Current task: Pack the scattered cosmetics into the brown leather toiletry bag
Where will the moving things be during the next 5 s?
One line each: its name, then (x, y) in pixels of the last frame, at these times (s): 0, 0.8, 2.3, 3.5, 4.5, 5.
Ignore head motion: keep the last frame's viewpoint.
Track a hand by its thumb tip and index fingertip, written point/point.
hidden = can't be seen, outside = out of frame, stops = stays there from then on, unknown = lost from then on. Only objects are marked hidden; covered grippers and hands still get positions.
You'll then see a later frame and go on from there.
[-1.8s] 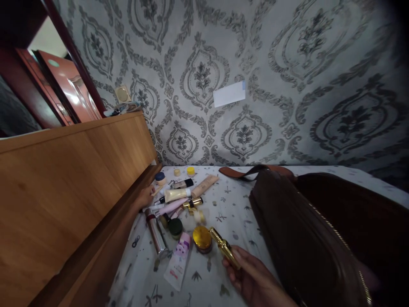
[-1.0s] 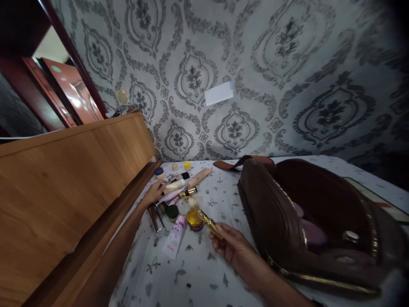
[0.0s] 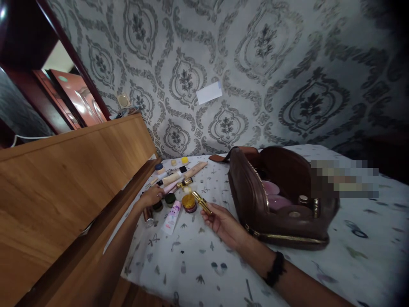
gold lipstick tube: (202, 202) (201, 204) (208, 208) (199, 206) stops
silver tube with red band: (148, 214) (127, 221) (145, 207) stops
left hand: (161, 196)/(165, 196) (129, 222)/(130, 210) (196, 190)/(196, 181) (189, 195)/(186, 204) (193, 198)/(193, 197) (194, 198)/(195, 200)

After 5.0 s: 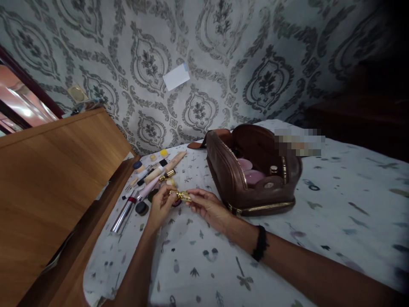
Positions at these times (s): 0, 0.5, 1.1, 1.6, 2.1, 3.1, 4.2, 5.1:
gold lipstick tube: (181, 196) (182, 195) (182, 195) (183, 196) (183, 196) (183, 196) (186, 197) (183, 206)
right hand: (188, 196)/(187, 192) (189, 194)/(188, 193) (189, 194)/(188, 192) (189, 194)/(189, 193) (190, 194)/(189, 193) (188, 196)/(187, 193) (190, 190)/(189, 199) (183, 202)/(182, 209)

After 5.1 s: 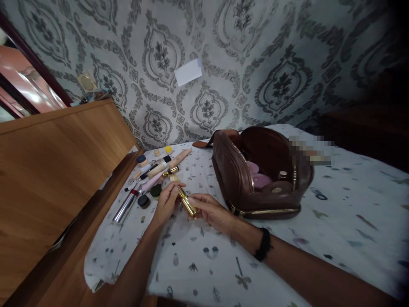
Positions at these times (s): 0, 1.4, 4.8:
gold lipstick tube: (187, 202) (192, 191) (268, 157)
left hand: (178, 186)/(185, 188) (193, 199)/(191, 190) (246, 184)/(251, 173)
right hand: (188, 199)/(185, 205) (200, 182)/(195, 182) (265, 154)/(273, 160)

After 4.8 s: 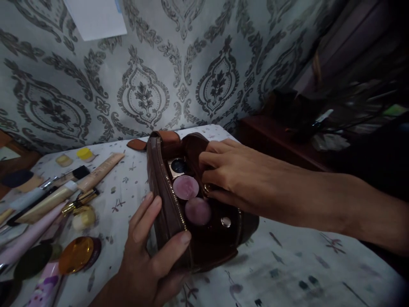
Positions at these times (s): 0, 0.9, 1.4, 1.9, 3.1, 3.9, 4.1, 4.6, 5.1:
gold cap with thin wand: (69, 207) (69, 207) (69, 207) (69, 207) (69, 207) hidden hidden hidden (62, 242)
left hand: (179, 252)/(186, 234) (179, 253)/(186, 236) (176, 254)/(184, 235) (180, 277)/(169, 240) outside (69, 218)/(88, 207) (72, 215)/(90, 205) (66, 217)/(80, 210) (35, 270)/(63, 230)
right hand: (204, 187)/(213, 194) (204, 185)/(206, 192) (201, 170)/(199, 181) unknown

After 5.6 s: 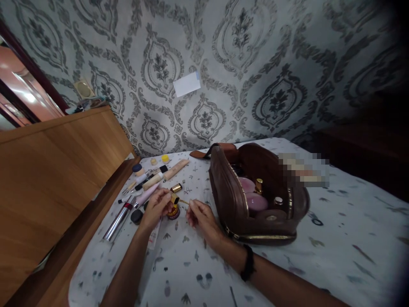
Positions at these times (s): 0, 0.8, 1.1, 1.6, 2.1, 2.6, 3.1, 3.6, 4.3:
gold cap with thin wand: (175, 200) (193, 179) (222, 168) (252, 161) (259, 159) (261, 165) hidden hidden hidden
left hand: (172, 193)/(171, 196) (187, 176)/(189, 170) (216, 166)/(220, 160) (251, 161)/(260, 156) (260, 161)/(269, 159) (262, 167)/(268, 165) (261, 171)/(266, 170) (263, 172)/(267, 175) (260, 175)/(263, 175)

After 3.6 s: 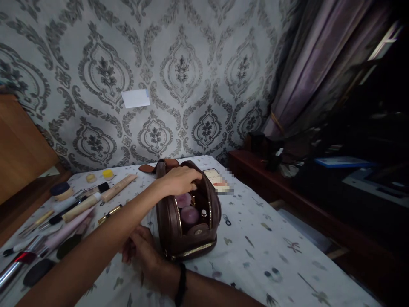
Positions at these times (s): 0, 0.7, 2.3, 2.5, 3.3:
left hand: (193, 187)/(196, 188) (191, 189)/(194, 188) (142, 214)/(150, 205) (126, 213)/(133, 210) (114, 197)/(114, 191)
right hand: (128, 224)/(123, 240) (128, 226)/(123, 239) (126, 224)/(122, 230) (123, 228)/(121, 239) (122, 227)/(120, 239)

